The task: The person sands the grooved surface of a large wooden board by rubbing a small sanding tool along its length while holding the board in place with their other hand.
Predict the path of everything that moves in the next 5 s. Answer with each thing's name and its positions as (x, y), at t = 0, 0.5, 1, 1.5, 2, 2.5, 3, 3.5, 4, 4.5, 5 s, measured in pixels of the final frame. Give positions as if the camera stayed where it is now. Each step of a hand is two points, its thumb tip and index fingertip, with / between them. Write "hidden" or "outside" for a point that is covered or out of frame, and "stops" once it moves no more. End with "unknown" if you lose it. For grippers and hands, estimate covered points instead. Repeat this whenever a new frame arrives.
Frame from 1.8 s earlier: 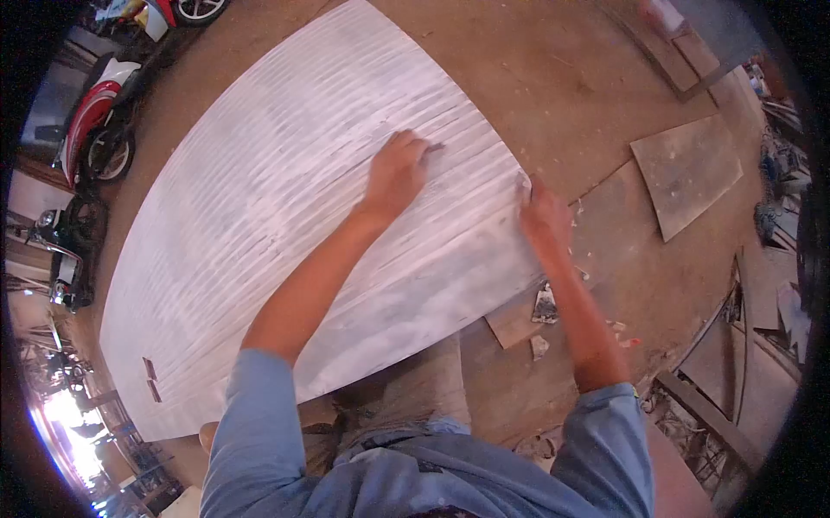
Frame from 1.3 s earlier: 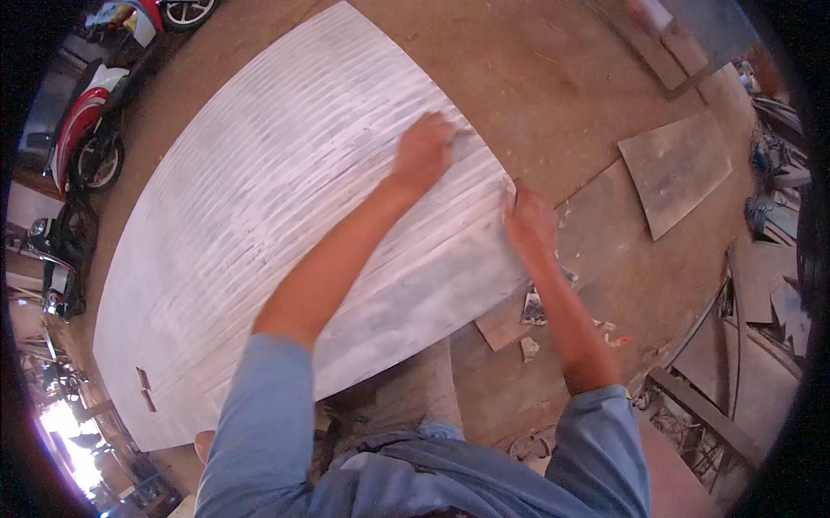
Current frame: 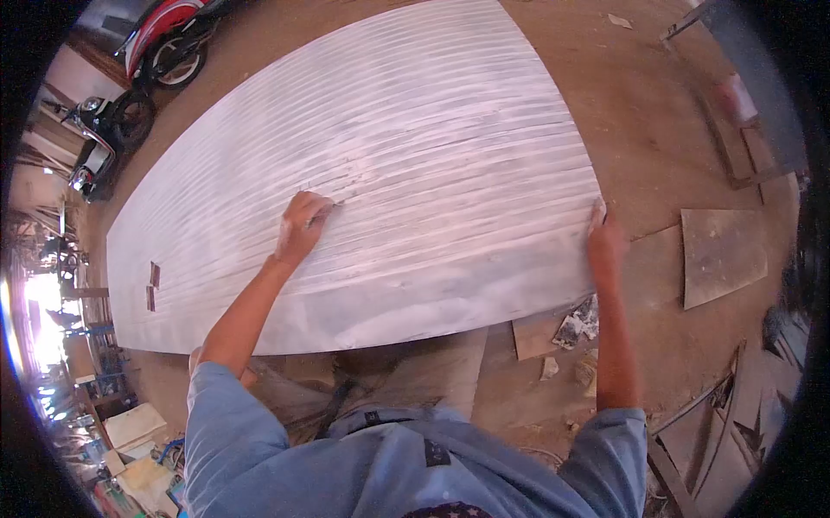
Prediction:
folded brown sandpaper: (324, 207) (334, 206) (378, 191) (294, 221) (210, 259) (205, 260) (303, 219) (230, 245) (213, 249) (250, 229) (340, 193)
left hand: (336, 207)/(339, 201) (335, 206)/(342, 203) (368, 199)/(378, 192) (292, 227)/(296, 224) (210, 258)/(211, 257) (203, 263)/(206, 261) (293, 223)/(303, 221) (228, 248)/(232, 245) (211, 250)/(214, 244) (247, 235)/(252, 228) (324, 199)/(333, 193)
right hand: (596, 208)/(606, 205) (597, 213)/(610, 209) (602, 215)/(615, 208) (592, 226)/(609, 208) (587, 221)/(610, 211) (452, 205)/(471, 182) (447, 206)/(468, 183) stops

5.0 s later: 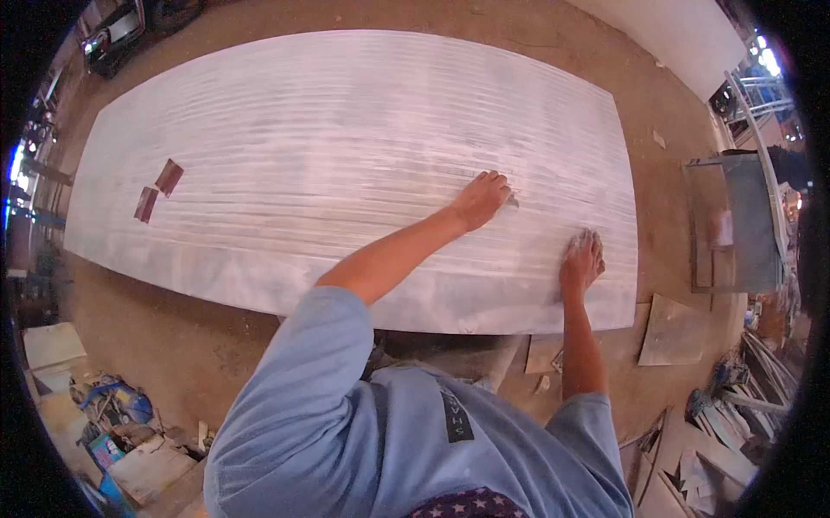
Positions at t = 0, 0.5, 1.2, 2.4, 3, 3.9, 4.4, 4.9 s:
folded brown sandpaper: (511, 198) (356, 175) (392, 182) (341, 179) (405, 180) (636, 222) (372, 182) (603, 213)
left hand: (492, 195)/(501, 194) (353, 176)/(360, 171) (388, 187)/(393, 187) (348, 182)/(348, 177) (404, 182)/(408, 180) (635, 224)/(636, 221) (379, 185)/(383, 181) (605, 217)/(607, 216)

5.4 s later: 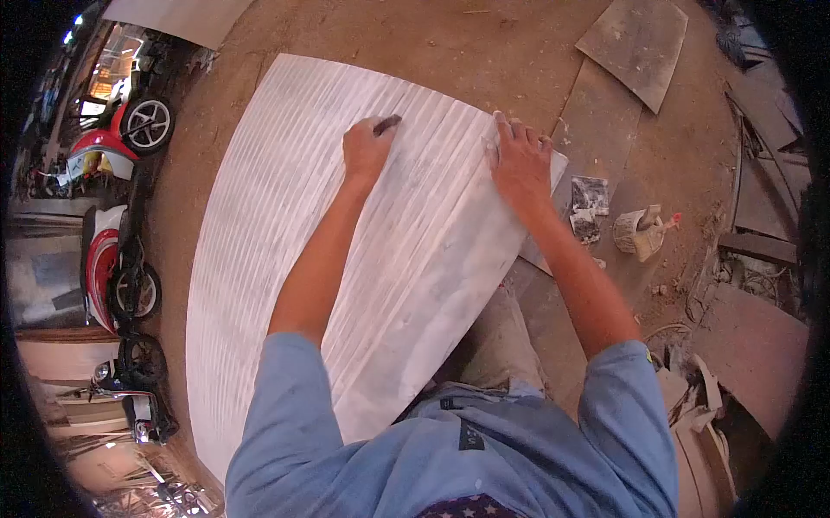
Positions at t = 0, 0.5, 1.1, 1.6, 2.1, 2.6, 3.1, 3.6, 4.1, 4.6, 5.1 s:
folded brown sandpaper: (385, 126) (398, 107) (412, 89) (365, 168) (275, 371) (299, 280) (349, 174) (286, 317) (393, 93) (330, 203) (325, 207)
left hand: (397, 121)/(391, 122) (411, 107)/(400, 109) (412, 90)/(404, 94) (370, 169)/(367, 164) (277, 369)/(274, 364) (300, 280)/(298, 278) (348, 181)/(349, 175) (289, 316)/(287, 310) (394, 97)/(392, 96) (335, 203)/(336, 195) (332, 206)/(333, 199)

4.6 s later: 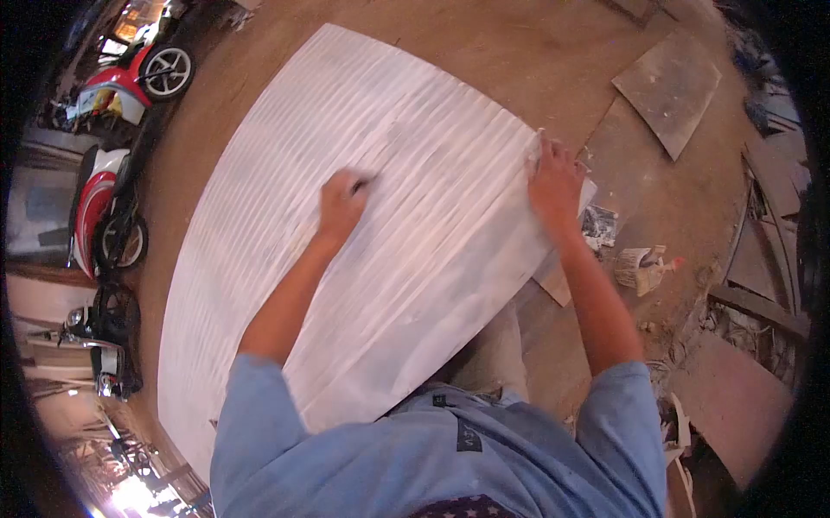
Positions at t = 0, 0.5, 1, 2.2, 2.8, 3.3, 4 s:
folded brown sandpaper: (362, 184) (357, 187) (468, 72) (382, 167) (283, 412) (291, 434) (296, 288)
left hand: (368, 185)/(370, 177) (365, 187)/(366, 180) (465, 79)/(462, 76) (380, 171)/(382, 168) (269, 411)/(265, 402) (294, 434)/(295, 424) (219, 402)/(212, 398)
right hand: (531, 157)/(548, 132) (531, 158)/(549, 133) (531, 154)/(548, 132) (537, 152)/(553, 129) (345, 358)/(337, 334) (279, 441)/(275, 428) (304, 289)/(291, 286)

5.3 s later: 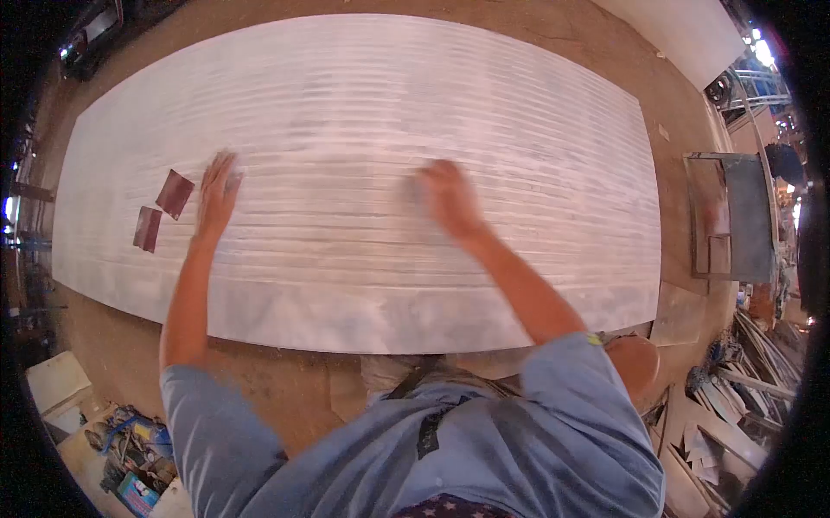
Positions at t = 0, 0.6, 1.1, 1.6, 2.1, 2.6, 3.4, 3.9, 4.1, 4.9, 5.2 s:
folded brown sandpaper: (420, 179) (332, 173) (334, 180) (519, 192) (404, 177) (275, 180) (287, 180) (452, 188) (297, 177) (335, 178) (560, 199)
left hand: (235, 173)/(228, 152) (221, 173)/(211, 156) stops
right hand: (428, 185)/(420, 176) (338, 181)/(335, 176) (337, 185)/(333, 170) (518, 195)/(516, 187) (406, 186)/(406, 170) (280, 182)/(277, 175) (304, 184)/(299, 173) (453, 190)/(455, 183) (302, 183)/(299, 173) (346, 184)/(343, 170) (563, 209)/(564, 196)

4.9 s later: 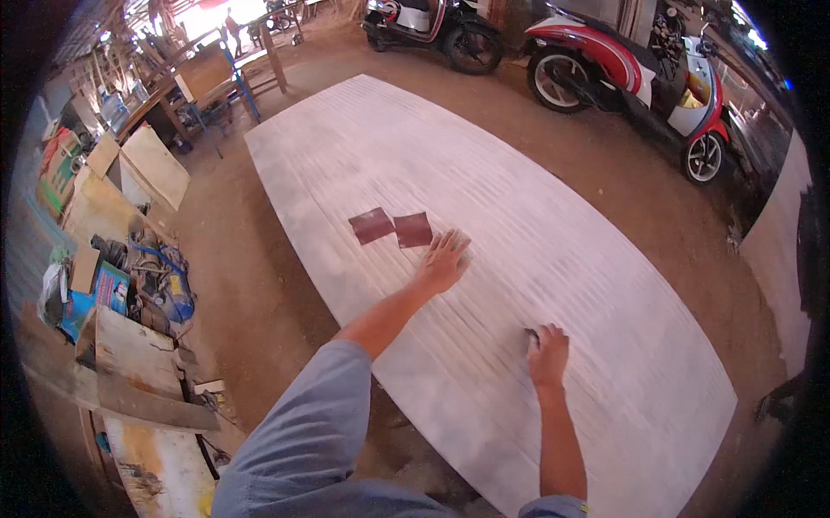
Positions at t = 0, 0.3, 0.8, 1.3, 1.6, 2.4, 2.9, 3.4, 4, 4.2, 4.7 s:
folded brown sandpaper: (533, 335) (636, 449) (556, 358) (551, 355) (583, 386) (610, 415) (529, 329) (619, 421) (640, 444) (595, 384) (639, 432)
right hand: (537, 345)/(542, 335) (633, 457)/(640, 449) (557, 365)/(560, 354) (551, 364)/(556, 351) (582, 395)/(590, 381) (607, 426)/(615, 413) (530, 342)/(535, 329) (612, 435)/(619, 419) (637, 453)/(642, 440) (595, 391)/(601, 378) (638, 441)/(644, 429)

